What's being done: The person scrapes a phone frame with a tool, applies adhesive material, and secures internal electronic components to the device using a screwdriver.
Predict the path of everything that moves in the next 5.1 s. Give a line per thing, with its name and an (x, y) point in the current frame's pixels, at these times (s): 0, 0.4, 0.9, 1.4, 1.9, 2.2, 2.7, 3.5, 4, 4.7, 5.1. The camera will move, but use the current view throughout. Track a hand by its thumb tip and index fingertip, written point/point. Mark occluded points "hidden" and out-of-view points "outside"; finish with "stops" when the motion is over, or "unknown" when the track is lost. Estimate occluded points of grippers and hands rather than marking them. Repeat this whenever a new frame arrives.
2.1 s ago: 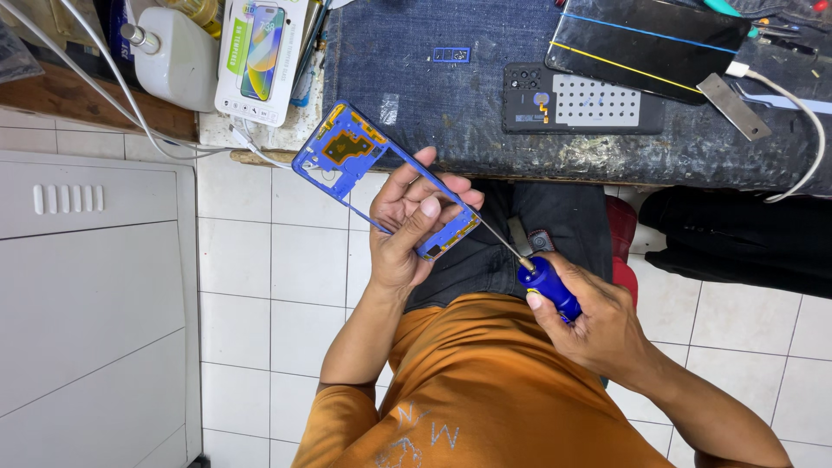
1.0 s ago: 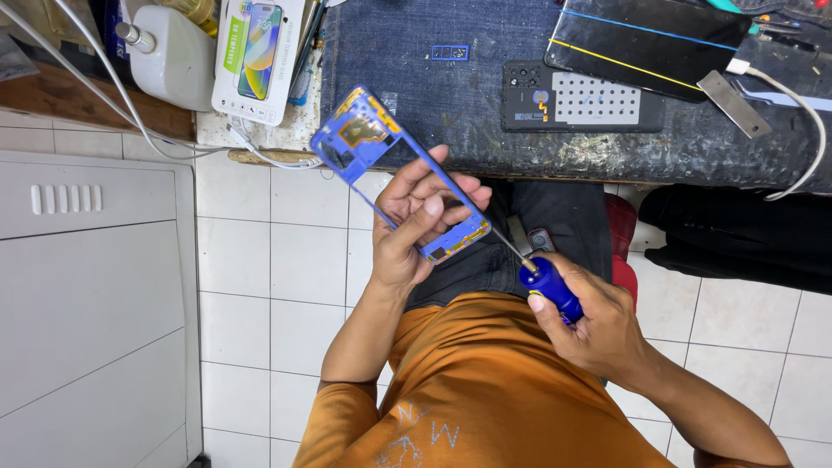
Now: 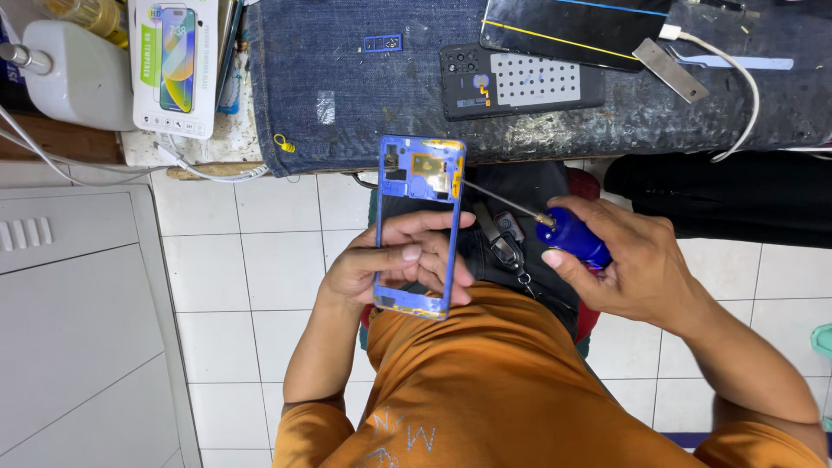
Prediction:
blue phone frame: (417, 226) (409, 233) (411, 239) (405, 236) (406, 236) (410, 238) (410, 240) (451, 248) (458, 231) (448, 186) (448, 185)
blue rotary tool with metal rod: (575, 239) (570, 247) (575, 250) (575, 255) (575, 256) (574, 252) (584, 246) (536, 243) (534, 227) (517, 253) (512, 238)
left hand: (412, 249)/(466, 221) (397, 248)/(454, 237) (398, 265)/(448, 258) (394, 265)/(445, 255) (396, 264)/(445, 253) (397, 266)/(447, 254) (404, 274)/(447, 255) (453, 273)/(481, 260) (440, 203)/(462, 190) (426, 163)/(441, 160) (426, 163)/(441, 158)
right hand: (546, 255)/(557, 203) (543, 267)/(552, 220) (550, 268)/(559, 220) (556, 274)/(562, 225) (552, 273)/(559, 227) (550, 274)/(558, 224) (558, 260)/(571, 215) (494, 255)/(511, 223) (500, 244)/(513, 199) (510, 253)/(503, 240) (499, 239)/(495, 223)

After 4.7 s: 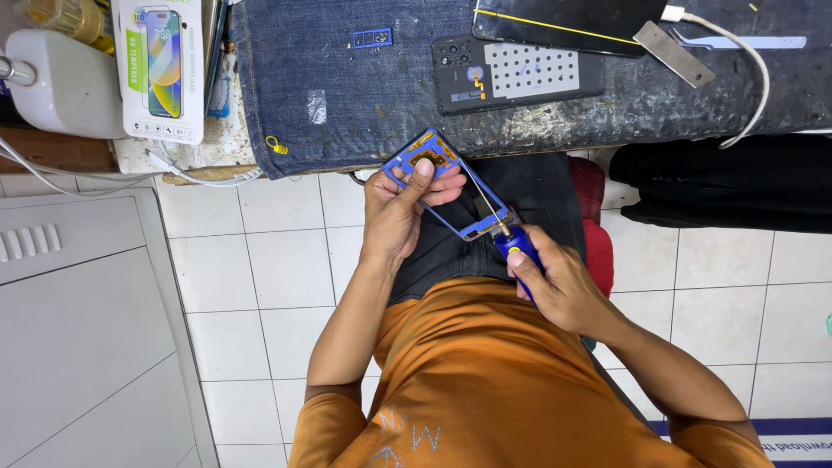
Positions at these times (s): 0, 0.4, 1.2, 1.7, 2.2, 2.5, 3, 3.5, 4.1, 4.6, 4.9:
blue rotary tool with metal rod: (520, 252) (515, 238) (506, 226) (509, 228) (496, 228) (499, 226) (492, 229) (489, 230) (497, 226) stops
right hand: (512, 253)/(506, 239) (501, 239)/(497, 222) (492, 227)/(488, 208) (494, 229)/(491, 211) (484, 230)/(487, 203) (484, 229)/(487, 204) (479, 233)/(487, 203) (477, 235)/(487, 202) (484, 230)/(492, 201) (485, 230)/(490, 206) (487, 231)/(488, 211)

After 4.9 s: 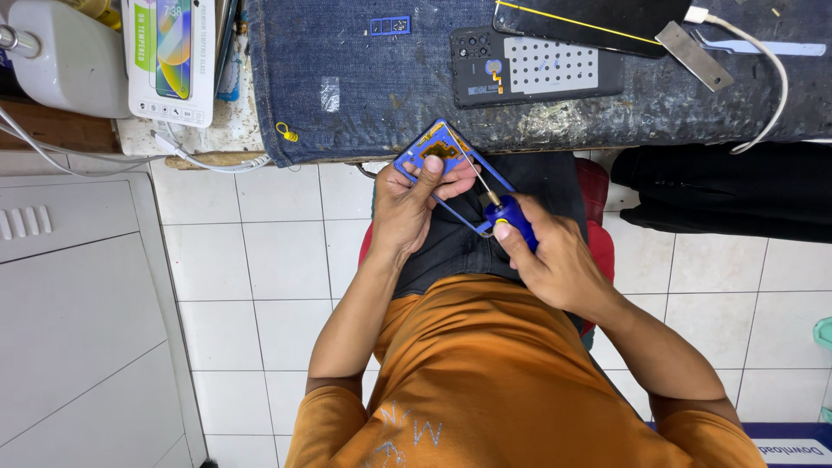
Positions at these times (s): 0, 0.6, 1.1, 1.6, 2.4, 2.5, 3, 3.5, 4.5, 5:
blue phone frame: (458, 179) (457, 178) (462, 178) (461, 179) (432, 220) (431, 223) (439, 198) (445, 199) (417, 217) (387, 209)
blue rotary tool with metal rod: (511, 224) (518, 226) (533, 249) (531, 246) (515, 214) (512, 220) (527, 201) (528, 203) (511, 221) (508, 228)
left hand: (435, 158)/(454, 150) (435, 158)/(454, 148) (434, 158)/(453, 149) (434, 159)/(452, 152) (421, 186)/(436, 177) (419, 189)/(437, 182) (403, 195)/(436, 171) (401, 181)/(451, 181) (365, 174)/(440, 160) (317, 172)/(404, 136)
right hand: (498, 228)/(498, 208) (503, 228)/(502, 211) (519, 251)/(520, 227) (517, 248)/(517, 220) (485, 226)/(493, 193) (480, 232)/(489, 199) (491, 213)/(505, 183) (493, 219)/(501, 190) (490, 220)/(492, 192) (499, 218)/(486, 192)

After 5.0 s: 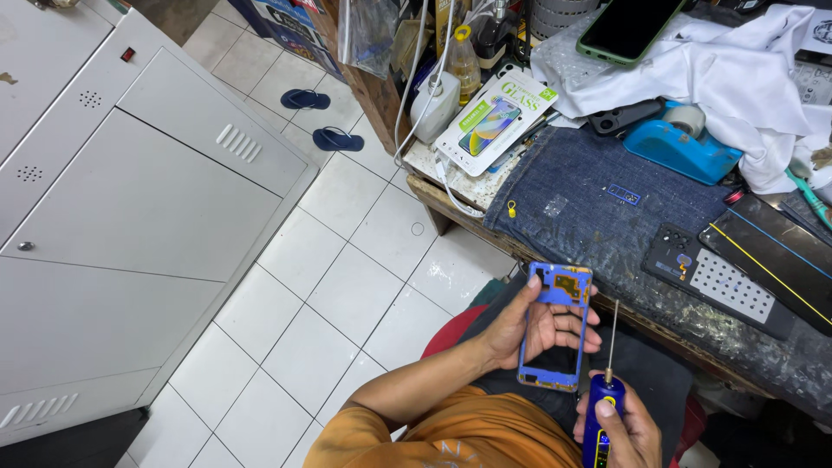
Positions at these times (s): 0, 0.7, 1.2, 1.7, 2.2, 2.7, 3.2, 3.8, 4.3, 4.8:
blue phone frame: (555, 326) (582, 287) (663, 318) (718, 367) (683, 217) (712, 218) (745, 232) stops
blue rotary tool with metal rod: (603, 416) (588, 441) outside (653, 440) (629, 429) (619, 424) (623, 423) (719, 441) (809, 463) (821, 449)
phone back cover: (716, 279) (716, 279) (716, 279) (716, 279) (716, 279) (716, 279) (716, 279) (716, 279) (809, 328) outside
left hand: (531, 274)/(590, 294) (494, 248)/(566, 255) (600, 272)/(672, 300) (637, 337)/(668, 347) (613, 187)/(593, 132) (618, 204)/(618, 159) (630, 274)/(646, 259) (704, 331)/(715, 276) (713, 314)/(726, 280) (741, 294)/(718, 285)
right hand: (604, 401)/(597, 376) (571, 439)/(578, 409) outside/(627, 462) (620, 426)/(651, 417) (600, 420)/(623, 401) (592, 417)/(613, 397) (596, 416)/(617, 395) (682, 421)/(718, 411) (768, 430)/(812, 429) (785, 418)/(831, 416)

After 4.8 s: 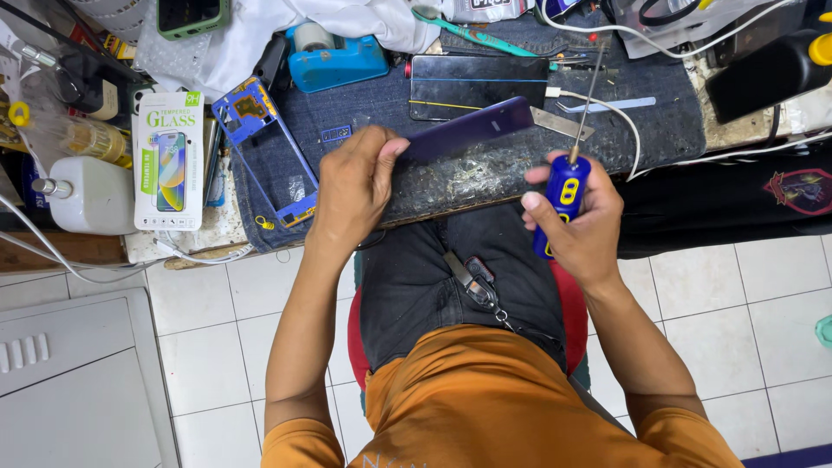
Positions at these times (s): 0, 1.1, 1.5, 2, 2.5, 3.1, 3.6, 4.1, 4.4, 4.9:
blue rotary tool with metal rod: (563, 195) (576, 272) (505, 277) (483, 278) (505, 267) (503, 270) (501, 208) (478, 212) (479, 192) (454, 81)
phone back cover: (458, 133) (501, 213) (338, 203) (312, 223) (383, 214) (379, 242) (415, 271) (414, 269) (410, 254) (384, 142)
left hand: (406, 144)/(392, 149) (533, 194)/(512, 160) (360, 186)/(430, 153) (336, 211)/(406, 173) (425, 220)/(394, 181) (408, 233)/(435, 223) (435, 266)/(456, 259) (440, 270)/(451, 257) (432, 253)/(444, 239) (405, 182)/(421, 166)
right hand: (529, 195)/(551, 161) (528, 263)/(546, 253) (468, 278)/(483, 266) (452, 282)/(455, 255) (470, 266)/(478, 254) (485, 270)/(483, 240) (466, 218)/(473, 184) (458, 226)/(459, 193) (456, 206)/(456, 175) (443, 111)/(421, 81)

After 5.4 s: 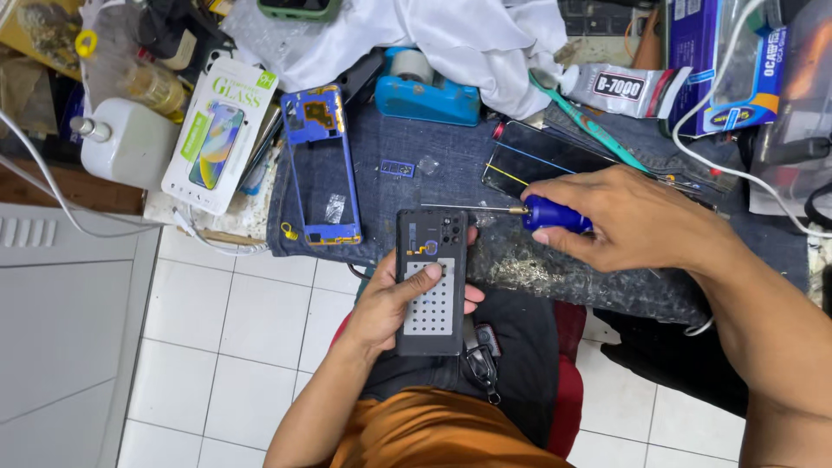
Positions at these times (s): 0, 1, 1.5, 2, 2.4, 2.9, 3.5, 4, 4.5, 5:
blue rotary tool with metal rod: (556, 217) (543, 253) (546, 251) (567, 229) (561, 233) (577, 226) (621, 217) (565, 229) (606, 266) (614, 265)
phone back cover: (432, 282) (437, 288) (440, 288) (497, 330) (505, 327) (514, 324) (488, 221) (443, 234) (400, 239) (404, 240)
left hand: (437, 264)/(459, 234) (446, 276)/(463, 249) (451, 283)/(469, 252) (494, 294)/(499, 287) (500, 292)/(496, 285) (483, 298)/(503, 281) (464, 243)/(455, 217) (354, 228)/(423, 181) (322, 250)/(383, 198) (327, 255)/(389, 203)
right hand: (540, 243)/(525, 197) (529, 278)/(513, 231) (526, 279)/(515, 226) (538, 267)/(528, 228) (535, 269)/(525, 230) (544, 260)/(538, 221) (564, 248)/(576, 196) (542, 260)/(546, 214) (583, 296)/(580, 243) (593, 294)/(587, 245)

